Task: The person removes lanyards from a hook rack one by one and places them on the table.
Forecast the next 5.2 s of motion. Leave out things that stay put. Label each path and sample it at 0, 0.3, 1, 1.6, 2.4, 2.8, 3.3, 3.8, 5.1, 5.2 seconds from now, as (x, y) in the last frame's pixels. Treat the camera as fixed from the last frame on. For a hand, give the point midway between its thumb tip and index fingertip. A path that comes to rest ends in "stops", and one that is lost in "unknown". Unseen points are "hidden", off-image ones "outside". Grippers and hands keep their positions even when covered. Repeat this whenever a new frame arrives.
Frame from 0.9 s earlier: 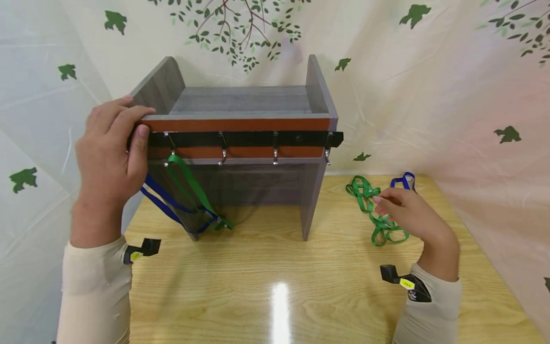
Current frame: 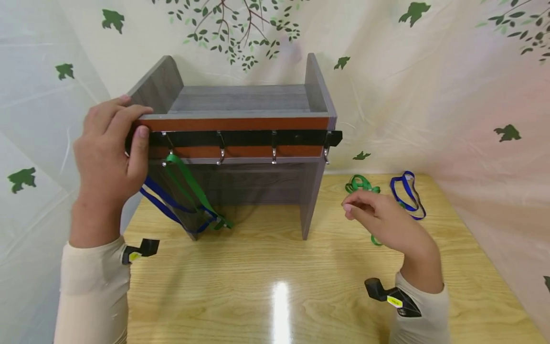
green lanyard: (195, 188) (195, 188) (195, 188) (195, 188) (195, 188) (195, 188) (195, 188) (195, 188) (199, 192) (205, 194)
right hand: (344, 210) (328, 217) (294, 231) (277, 231) (248, 242) (241, 242) (223, 231) (200, 227) (215, 207) (222, 207)

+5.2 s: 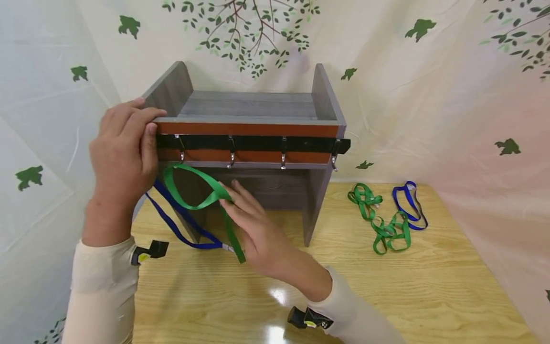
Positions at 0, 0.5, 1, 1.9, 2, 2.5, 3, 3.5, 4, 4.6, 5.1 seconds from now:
green lanyard: (215, 196) (232, 201) (241, 210) (288, 233) (291, 232) (302, 234) (335, 231) (380, 222) (405, 203) (376, 193) (364, 197)
right hand: (230, 209) (252, 215) (257, 218) (285, 216) (288, 216) (301, 217) (338, 224) (388, 214) (407, 197) (380, 187) (371, 191)

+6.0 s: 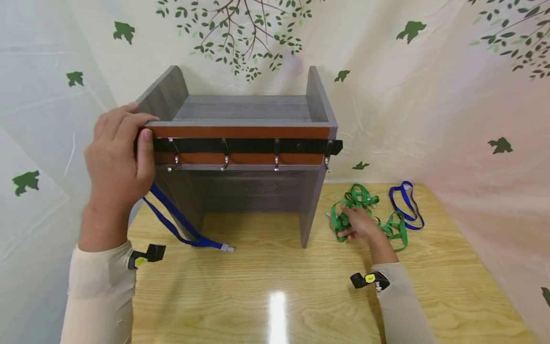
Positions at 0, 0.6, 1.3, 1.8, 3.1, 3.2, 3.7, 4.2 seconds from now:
blue lanyard: (178, 220) (178, 220) (178, 220) (178, 220) (178, 220) (178, 220) (178, 220) (145, 195)
left hand: (152, 122) (152, 121) (152, 123) (152, 122) (157, 126) (157, 126) (153, 126) (135, 120)
right hand: (345, 208) (347, 218) (342, 208) (325, 221) (232, 247) (219, 245) (165, 225) (138, 213)

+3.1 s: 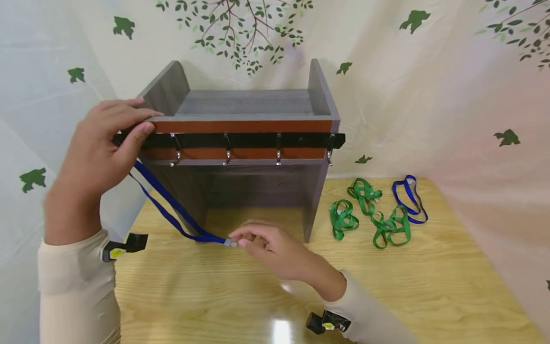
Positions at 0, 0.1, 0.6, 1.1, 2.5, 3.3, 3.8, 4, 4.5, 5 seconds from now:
blue lanyard: (174, 210) (174, 210) (174, 210) (146, 189) (186, 225) (228, 235) (260, 237) (274, 238) (308, 235) (348, 227)
left hand: (158, 121) (158, 121) (154, 121) (136, 115) (156, 118) stops
right hand: (234, 241) (221, 239) (168, 219) (141, 208) (177, 207) (219, 227) (249, 246) (268, 246) (301, 240) (353, 222)

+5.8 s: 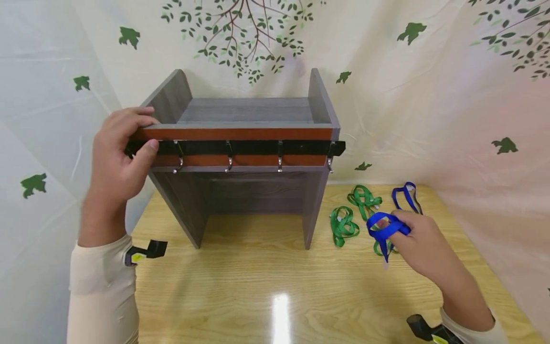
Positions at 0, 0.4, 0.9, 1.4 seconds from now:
blue lanyard: (386, 231) (418, 228) (435, 227) hidden
right hand: (388, 229) (412, 223) (435, 225) unknown

